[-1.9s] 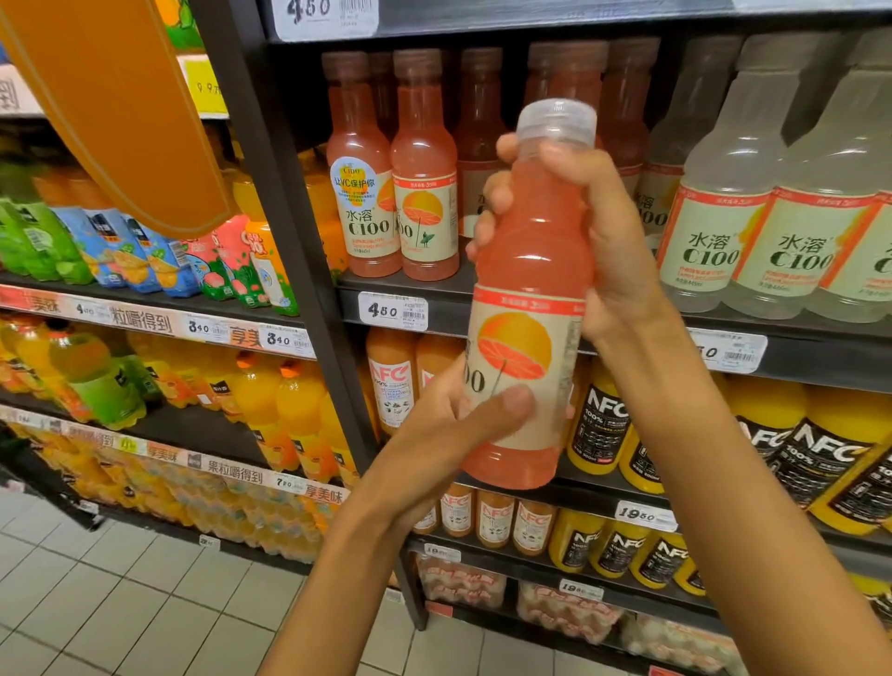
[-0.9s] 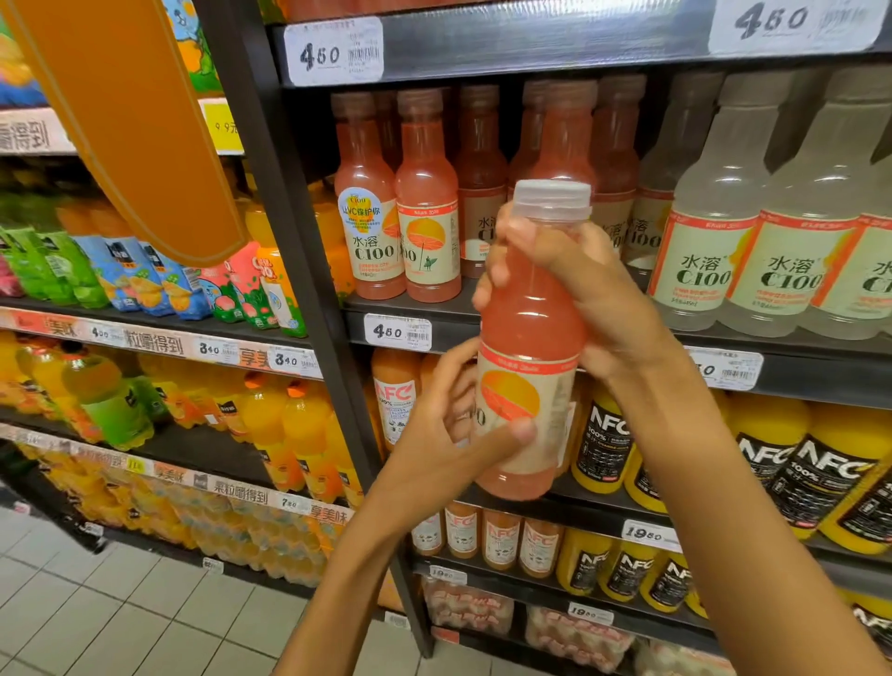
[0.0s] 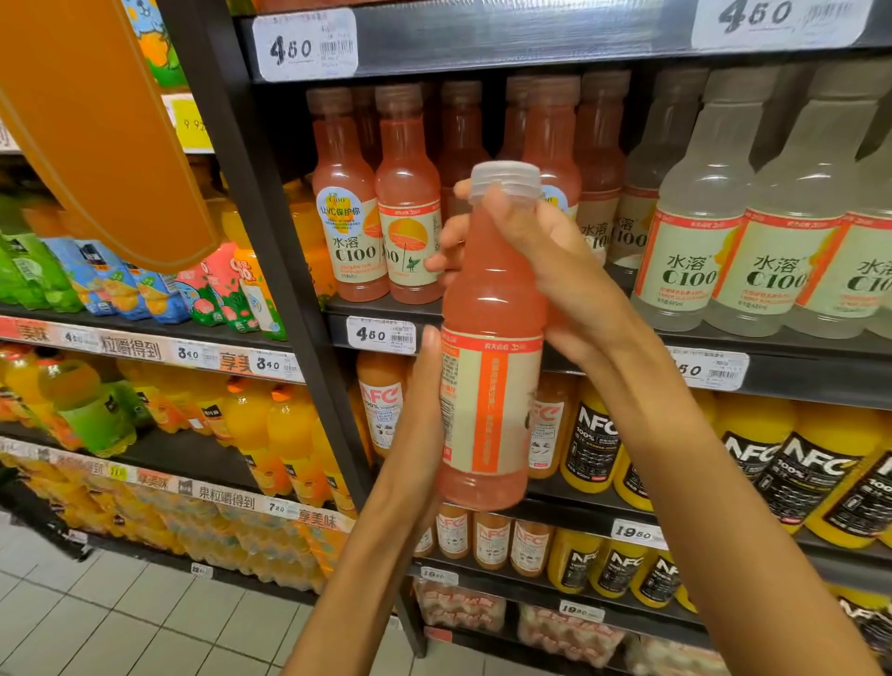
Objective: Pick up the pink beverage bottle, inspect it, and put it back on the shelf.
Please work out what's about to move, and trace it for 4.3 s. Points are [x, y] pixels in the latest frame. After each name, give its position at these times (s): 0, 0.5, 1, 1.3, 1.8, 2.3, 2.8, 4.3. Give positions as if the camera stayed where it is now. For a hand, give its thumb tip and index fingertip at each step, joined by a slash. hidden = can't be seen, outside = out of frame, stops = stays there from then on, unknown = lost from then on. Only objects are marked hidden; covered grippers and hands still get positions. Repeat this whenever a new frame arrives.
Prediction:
pink drink bottle: [493, 339] [495, 279] [465, 216] [462, 209] [467, 201] [475, 200] stops
pink drink bottle with blue sticker: [552, 167] [552, 167] [552, 167] [552, 167] [552, 167] [539, 184] [555, 195] [614, 349]
left hand: [440, 336]/[505, 338] [513, 337]/[476, 290] [463, 263]/[436, 240] [480, 298]/[434, 249] [483, 290]/[440, 254] [490, 283]/[440, 247] [592, 315]/[515, 243] [547, 333]/[641, 373]
right hand: [479, 194]/[454, 199] [485, 134]/[488, 138] [442, 151]/[470, 120] [433, 146]/[483, 148] [488, 221]/[488, 169] [530, 191]/[586, 171] [539, 216]/[575, 164] [626, 135]/[579, 181]

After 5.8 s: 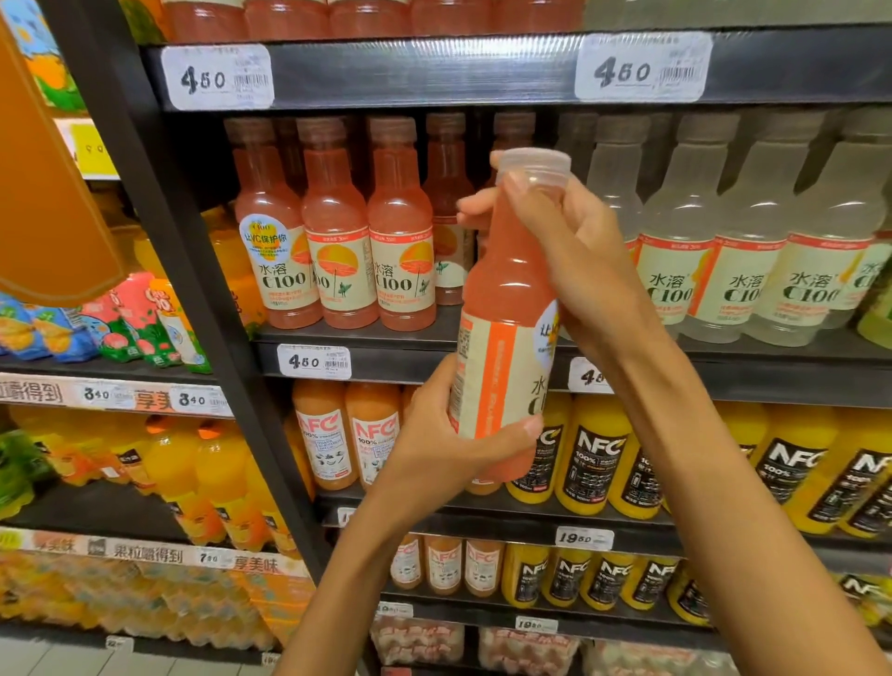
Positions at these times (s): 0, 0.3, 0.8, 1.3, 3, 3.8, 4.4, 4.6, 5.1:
pink drink bottle with blue sticker: [510, 321] [516, 319] [527, 339] [516, 329] [521, 353] [523, 359] [518, 342] [525, 356] [510, 324]
left hand: [545, 429]/[510, 359] [528, 425]/[486, 336] [528, 465]/[513, 361] [490, 370]/[535, 369] [551, 366]/[570, 385] [528, 432]/[502, 333] [517, 384]/[523, 369] [501, 367]/[557, 383] [489, 350]/[528, 345]
right hand: [503, 178]/[488, 168] [524, 242]/[487, 237] [542, 248]/[470, 241] [537, 189]/[485, 220] [507, 227]/[489, 250] [522, 371]/[500, 260] [514, 212]/[489, 233] [521, 224]/[486, 227] [511, 214]/[501, 202]

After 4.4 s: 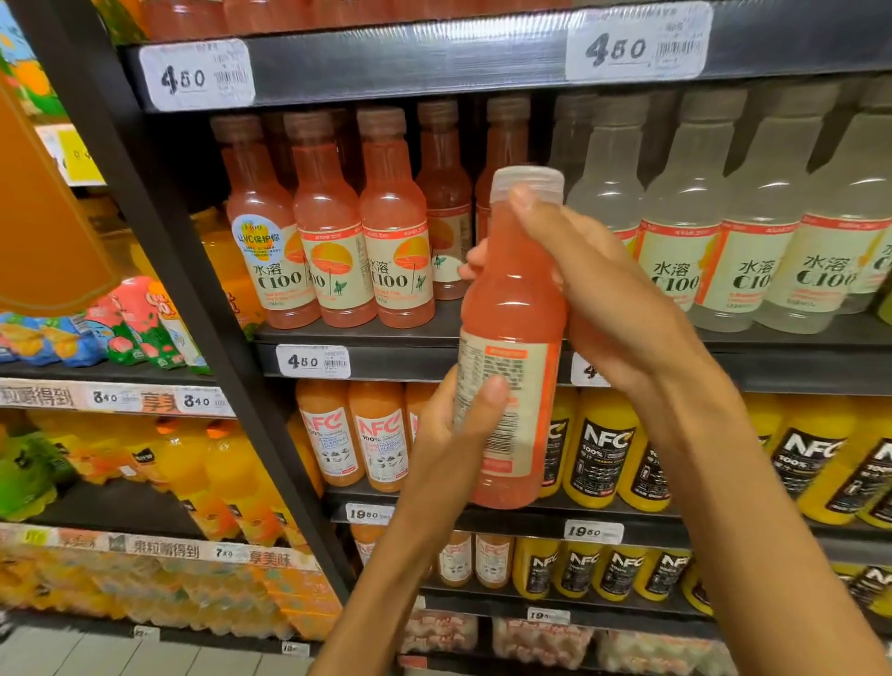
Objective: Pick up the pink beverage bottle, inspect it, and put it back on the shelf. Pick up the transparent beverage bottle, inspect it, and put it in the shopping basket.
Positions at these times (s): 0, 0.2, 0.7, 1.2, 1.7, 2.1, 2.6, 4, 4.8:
pink drink bottle with blue sticker: [511, 339] [519, 353] [504, 319] [486, 230] [477, 224] [476, 219] [460, 217] [469, 218] [469, 218]
transparent drink bottle: [608, 202] [608, 202] [608, 202] [608, 202] [608, 202] [608, 202] [608, 202] [574, 296] [566, 371]
left hand: [509, 383]/[519, 366] [491, 366]/[555, 379] [481, 347]/[523, 340] [502, 316]/[456, 264] [491, 305]/[437, 269] [486, 308]/[445, 278] [473, 302]/[432, 274] [599, 372]/[577, 344] [564, 367]/[625, 335]
right hand: [501, 203]/[479, 226] [510, 215]/[475, 220] [501, 205]/[493, 192] [479, 149]/[485, 164] [471, 203]/[487, 178] [476, 216]/[497, 203] [468, 221]/[484, 212] [586, 179]/[552, 192] [551, 257]/[516, 291]

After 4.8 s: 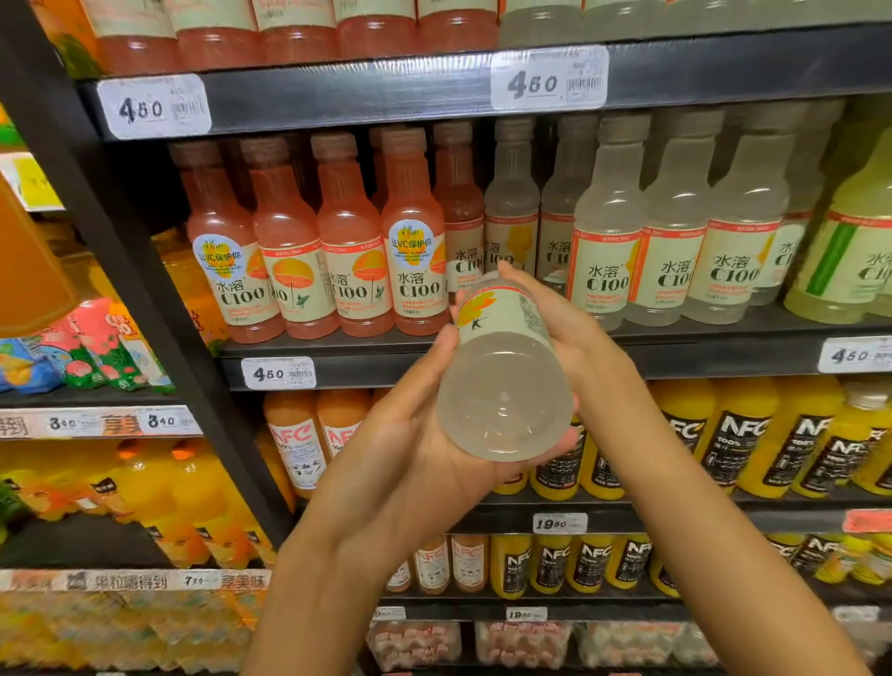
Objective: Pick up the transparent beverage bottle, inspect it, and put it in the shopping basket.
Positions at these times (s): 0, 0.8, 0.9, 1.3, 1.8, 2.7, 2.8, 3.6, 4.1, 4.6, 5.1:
transparent drink bottle: [503, 362] [526, 300] [524, 312] [500, 319] [516, 329] [503, 341] [507, 342] [503, 354] [496, 345] [512, 357] [501, 364]
left hand: [479, 350]/[545, 327] [537, 429]/[524, 342] [550, 441]/[524, 350] [507, 405]/[481, 315] [494, 377]/[500, 343] [459, 338]/[551, 374] [462, 345]/[550, 375] [470, 351]/[565, 379] [461, 385]/[516, 383] [470, 381]/[537, 399] [500, 382]/[534, 374]
right hand: [494, 264]/[463, 296] [547, 135]/[517, 155] [531, 149]/[503, 143] [505, 292]/[468, 206] [512, 194]/[498, 214] [496, 193]/[451, 217] [493, 195]/[456, 222] [472, 229]/[467, 259] [435, 260]/[431, 227] [508, 195]/[463, 218] [473, 206]/[456, 235]

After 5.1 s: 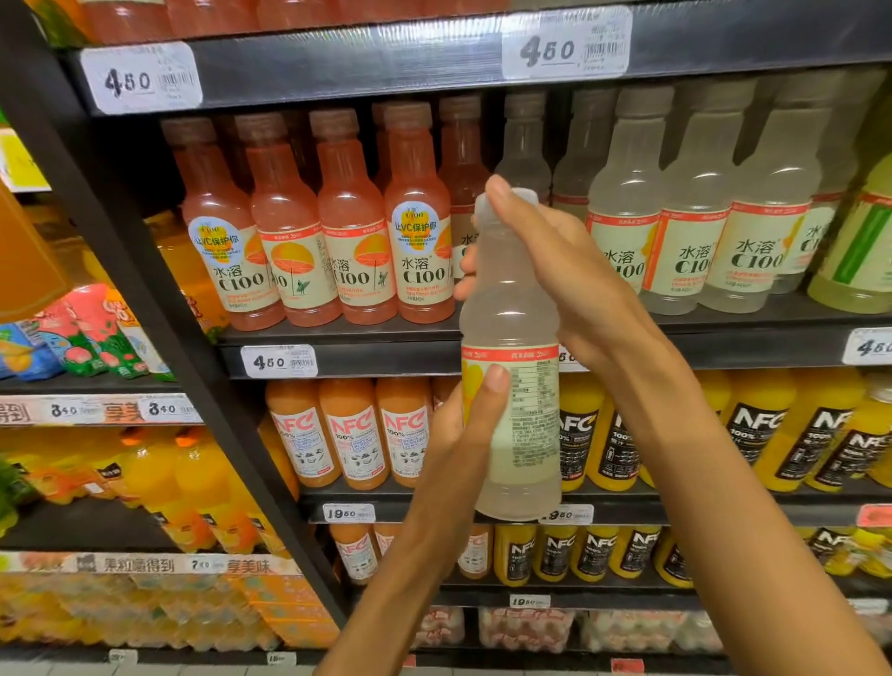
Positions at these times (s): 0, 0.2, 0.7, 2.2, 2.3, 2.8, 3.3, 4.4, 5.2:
transparent drink bottle: [510, 355] [519, 362] [507, 350] [515, 333] [521, 323] [520, 290] [513, 256] [531, 211] [541, 205]
left hand: [509, 375]/[545, 366] [482, 351]/[560, 369] [498, 360]/[534, 360] [482, 357]/[558, 369] [470, 361]/[523, 355] [540, 399]/[500, 323] [530, 333]/[480, 295] [542, 280]/[506, 255] [551, 276]/[504, 223]
right hand: [481, 185]/[463, 217] [496, 186]/[464, 225] [509, 177]/[490, 208] [525, 175]/[481, 196] [527, 166]/[495, 187] [495, 198]/[506, 138] [516, 145]/[519, 129] [510, 190]/[549, 190] [624, 149]/[661, 135]

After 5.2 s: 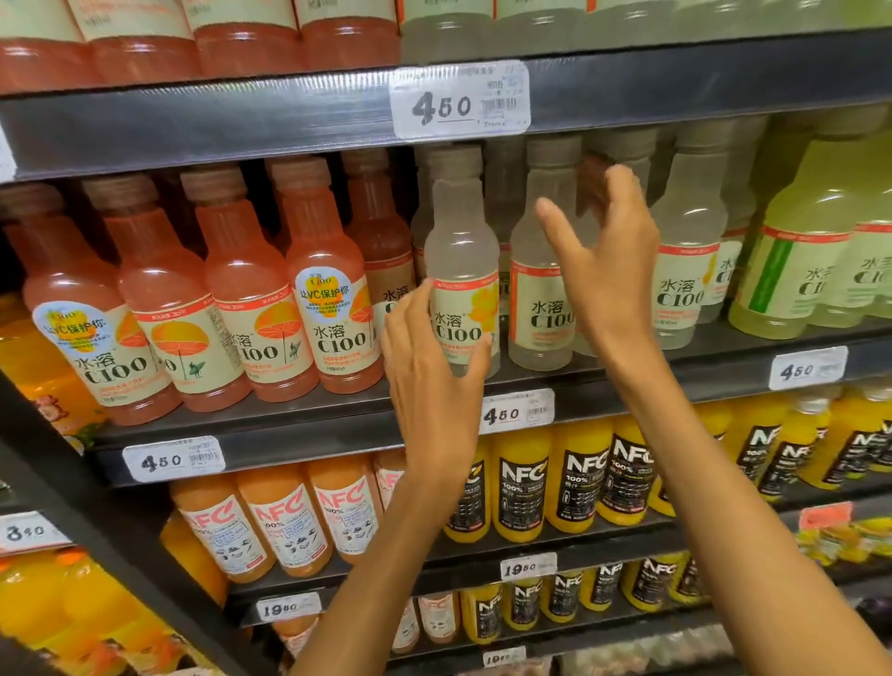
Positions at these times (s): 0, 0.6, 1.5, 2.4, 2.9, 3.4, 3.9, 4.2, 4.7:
transparent drink bottle: [461, 262] [480, 267] stops
transparent drink bottle: [545, 256] [650, 277] [742, 392] [738, 400] [748, 412] [732, 441] [766, 408] [797, 411] [813, 409]
left hand: [482, 335]/[425, 281] [624, 361]/[557, 309] [614, 375]/[689, 393] [607, 406]/[655, 404] [626, 406]/[700, 418] [662, 422]/[664, 387] [750, 489]/[632, 419] [670, 499]/[624, 420] [731, 498]/[635, 419]
right hand: [540, 201]/[576, 184] [581, 208]/[591, 172] [614, 196]/[567, 217] [607, 210]/[574, 238] [608, 228]/[550, 260] [559, 294]/[528, 321] [605, 244]/[570, 241] [701, 284]/[631, 200] [658, 246]/[600, 204]

